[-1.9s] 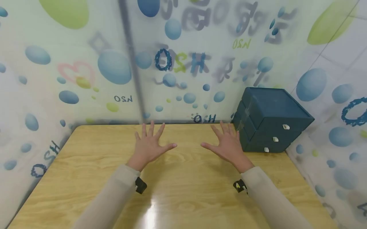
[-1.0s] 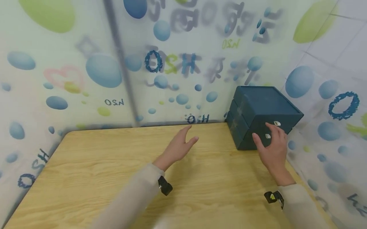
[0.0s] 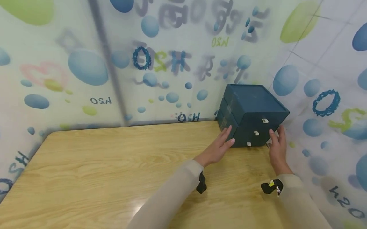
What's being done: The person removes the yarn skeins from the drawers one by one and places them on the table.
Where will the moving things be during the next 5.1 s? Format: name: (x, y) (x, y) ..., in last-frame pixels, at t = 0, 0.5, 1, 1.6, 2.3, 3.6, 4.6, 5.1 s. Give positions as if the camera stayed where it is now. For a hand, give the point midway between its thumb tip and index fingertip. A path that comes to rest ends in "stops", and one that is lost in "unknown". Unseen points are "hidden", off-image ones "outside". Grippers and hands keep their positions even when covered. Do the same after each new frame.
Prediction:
dark blue three-drawer cabinet: (250, 115) (251, 116) (250, 116) (247, 118) (238, 119) (218, 118) (189, 119) (177, 119)
blue drawer with white pull tab: (264, 120) (264, 120) (263, 120) (258, 123) (246, 125) (223, 124) (191, 126) (179, 125)
left hand: (230, 132) (233, 129) (233, 129) (226, 132) (215, 137) (193, 126) (161, 129) (149, 130)
right hand: (275, 127) (275, 126) (276, 125) (272, 130) (260, 130) (237, 127) (209, 129) (199, 129)

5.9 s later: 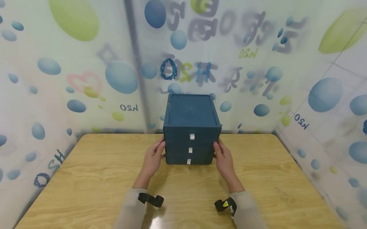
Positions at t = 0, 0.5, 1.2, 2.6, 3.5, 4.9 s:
left hand: (161, 138) (159, 139) (159, 139) (154, 113) (163, 104) (164, 108)
right hand: (213, 139) (211, 139) (211, 139) (219, 136) (211, 139) (183, 140)

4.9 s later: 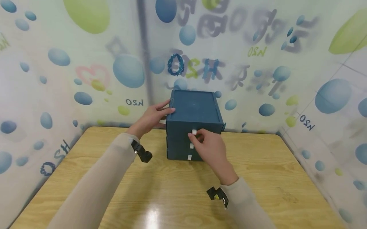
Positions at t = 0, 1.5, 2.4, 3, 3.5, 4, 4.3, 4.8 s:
blue drawer with white pull tab: (194, 130) (194, 139) (194, 145) (194, 148) (195, 152) (195, 154) stops
coral orange yarn skein: hidden (208, 130) (208, 139) (209, 146) (209, 151) (209, 153) stops
light pink yarn skein: hidden (182, 127) (182, 135) (181, 142) (181, 146) (182, 149) stops
right hand: (188, 136) (191, 147) (191, 157) (192, 165) (191, 171) (192, 174) stops

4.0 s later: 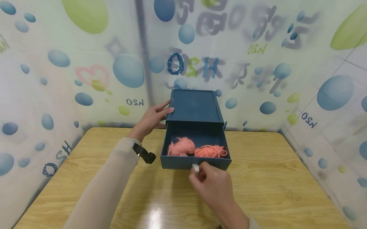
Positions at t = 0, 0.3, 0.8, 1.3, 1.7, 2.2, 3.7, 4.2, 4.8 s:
coral orange yarn skein: (210, 152) (210, 153) (209, 153) (209, 153) (209, 153) (209, 153) (209, 151) (210, 140) (222, 126)
right hand: (192, 173) (192, 175) (193, 176) (205, 159) (207, 148) (205, 150) (207, 147) (209, 135) (223, 122)

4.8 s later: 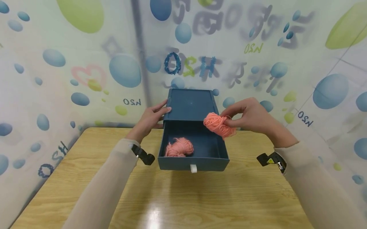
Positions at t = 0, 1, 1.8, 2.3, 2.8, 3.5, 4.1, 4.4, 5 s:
coral orange yarn skein: (219, 125) (238, 126) (234, 142) (233, 148) (230, 149) (226, 148) stops
right hand: (220, 121) (236, 123) (233, 140) (232, 145) (230, 147) (229, 141) (225, 126) (213, 127) (184, 136)

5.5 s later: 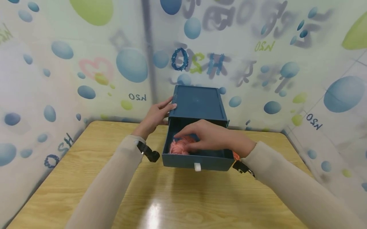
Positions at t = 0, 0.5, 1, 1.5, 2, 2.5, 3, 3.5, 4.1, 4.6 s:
light pink yarn skein: (182, 146) (182, 146) (184, 146) (189, 142) (197, 133) (215, 123) (236, 119) (241, 126) (235, 140) hidden
right hand: (176, 144) (176, 147) (182, 144) (187, 138) (197, 129) (216, 119) (237, 116) (243, 123) (236, 136) (228, 143)

